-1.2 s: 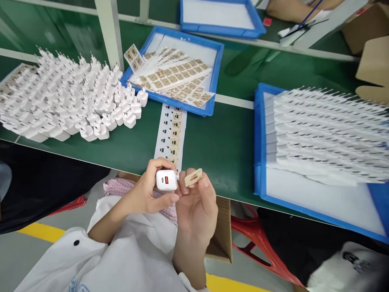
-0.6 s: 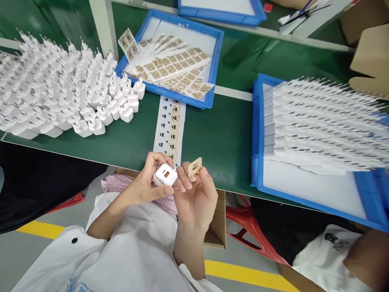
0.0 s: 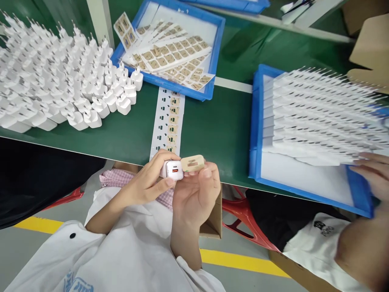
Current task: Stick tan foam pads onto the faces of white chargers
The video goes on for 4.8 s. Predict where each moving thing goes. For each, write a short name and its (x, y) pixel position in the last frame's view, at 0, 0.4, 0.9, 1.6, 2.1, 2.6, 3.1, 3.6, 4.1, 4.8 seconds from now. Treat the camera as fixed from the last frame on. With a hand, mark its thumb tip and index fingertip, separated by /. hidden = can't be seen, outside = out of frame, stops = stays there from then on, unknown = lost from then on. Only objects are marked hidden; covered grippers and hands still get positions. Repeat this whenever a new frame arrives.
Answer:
white USB charger: (173, 170) (164, 171) (169, 177) (167, 173) (168, 173) (168, 173) (169, 172) (171, 173) (171, 172) (173, 176)
tan foam pad: (193, 163) (180, 175) (178, 180) (173, 177) (173, 176) (172, 176) (171, 173) (172, 175) (173, 172) (177, 180)
left hand: (176, 182)/(182, 162) (173, 191)/(173, 160) (162, 183)/(182, 167) (162, 179)/(180, 165) (163, 179)/(180, 164) (171, 183)/(183, 166) (172, 181)/(180, 164) (161, 175)/(179, 166) (160, 180)/(179, 168) (179, 174)/(183, 172)
right hand: (204, 166)/(194, 176) (185, 180)/(184, 186) (188, 184)/(182, 194) (181, 182)/(177, 192) (180, 180)/(178, 191) (180, 181)/(178, 191) (179, 178)/(178, 189) (163, 174)/(176, 180) (179, 157)/(186, 178) (190, 172)/(171, 176)

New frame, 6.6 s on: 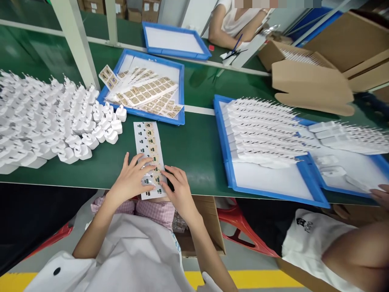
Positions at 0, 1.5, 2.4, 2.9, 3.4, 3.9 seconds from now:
white USB charger: (111, 136) (107, 133) (156, 207) (159, 205) (158, 215) (156, 214)
tan foam pad: (157, 176) (166, 190) (180, 202) (186, 197) (164, 215) (162, 216)
left hand: (153, 185)/(157, 169) (109, 144)/(121, 140) (169, 226)/(159, 192) (173, 228)/(171, 191) (160, 227)/(169, 209) (158, 226)/(167, 209)
right hand: (162, 180)/(158, 170) (168, 191)/(170, 198) (182, 209)/(182, 221) (187, 200)/(189, 213) (171, 216)/(174, 229) (169, 219)/(170, 230)

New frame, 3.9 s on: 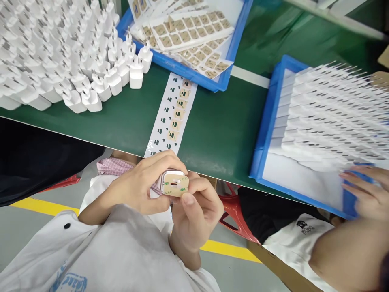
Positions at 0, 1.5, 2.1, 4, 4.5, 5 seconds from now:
white USB charger: (172, 182) (171, 168) (171, 165) (217, 180) outside hidden
tan foam pad: (176, 185) (171, 170) (172, 163) hidden hidden hidden
left hand: (166, 193)/(184, 180) (170, 159)/(178, 170) (151, 172)/(166, 151) (216, 177)/(222, 172) unknown
right hand: (185, 190)/(181, 200) (173, 171)/(183, 186) (162, 156)/(181, 170) (239, 178)/(200, 158) outside unknown

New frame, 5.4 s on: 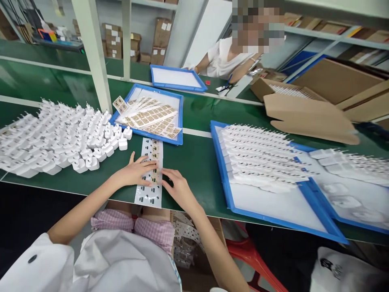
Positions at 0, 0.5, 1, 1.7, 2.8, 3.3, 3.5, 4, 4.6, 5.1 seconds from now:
white USB charger: (123, 144) (123, 144) (123, 144) (133, 151) (154, 218) (153, 214) (152, 218) (151, 218) (152, 218) (154, 216)
tan foam pad: (154, 176) (156, 176) (161, 182) (164, 197) (168, 216) (171, 221) (165, 225) (162, 224) (163, 224) (161, 220)
left hand: (154, 184)/(160, 167) (154, 182)/(158, 171) (154, 183)/(159, 167) (132, 152)/(136, 152) (169, 246)/(157, 208) (159, 237)/(162, 205) (163, 251)/(164, 209) (165, 250)/(165, 209) (167, 249)/(166, 210) (158, 220)/(168, 211)
right hand: (162, 178)/(158, 171) (160, 176)/(158, 178) (166, 183)/(163, 191) (168, 198)/(170, 207) (172, 219)/(170, 227) (176, 222)/(173, 237) (170, 226)/(167, 238) (166, 228)/(163, 237) (165, 227)/(163, 237) (164, 223)/(164, 235)

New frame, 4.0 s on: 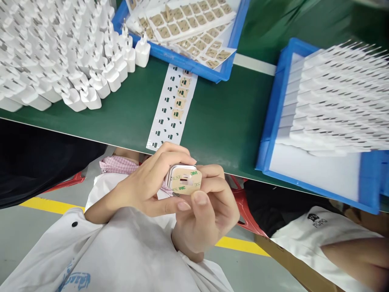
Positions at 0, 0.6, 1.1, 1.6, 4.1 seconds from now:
white USB charger: (180, 177) (181, 177) (183, 174) (182, 170) outside
tan foam pad: (186, 181) (187, 180) (187, 177) (183, 171) hidden
left hand: (193, 214)/(199, 165) (195, 213)/(201, 166) (189, 180)/(201, 167) (174, 170)/(197, 164) (150, 113)/(148, 118)
right hand: (194, 186)/(186, 195) (191, 185)/(187, 195) (191, 181)/(188, 192) (172, 172)/(188, 185) outside/(379, 133)

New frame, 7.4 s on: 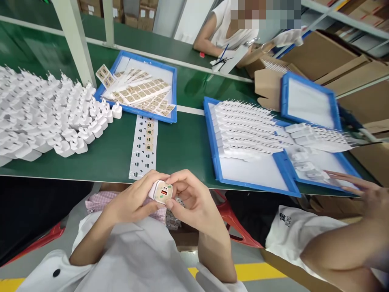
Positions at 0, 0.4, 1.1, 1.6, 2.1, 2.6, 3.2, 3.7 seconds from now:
white USB charger: (160, 191) (158, 192) (162, 193) (163, 197) (164, 192) (165, 195) (162, 188) (207, 188)
tan foam pad: (163, 192) (160, 192) (164, 193) (165, 197) (165, 191) (167, 194) (204, 198) hidden
left hand: (164, 203)/(169, 181) (161, 204)/(166, 180) (169, 204)/(170, 190) (171, 211)/(168, 190) (170, 205)/(169, 184) (172, 208)/(173, 190) (169, 196)/(168, 182) (219, 196)/(208, 185)
right hand: (162, 197)/(165, 185) (162, 195)/(166, 187) (156, 188)/(169, 189) (164, 202)/(170, 193) (168, 201)/(167, 199) (174, 194)/(171, 204) (205, 194)/(200, 199) (208, 202)/(211, 185)

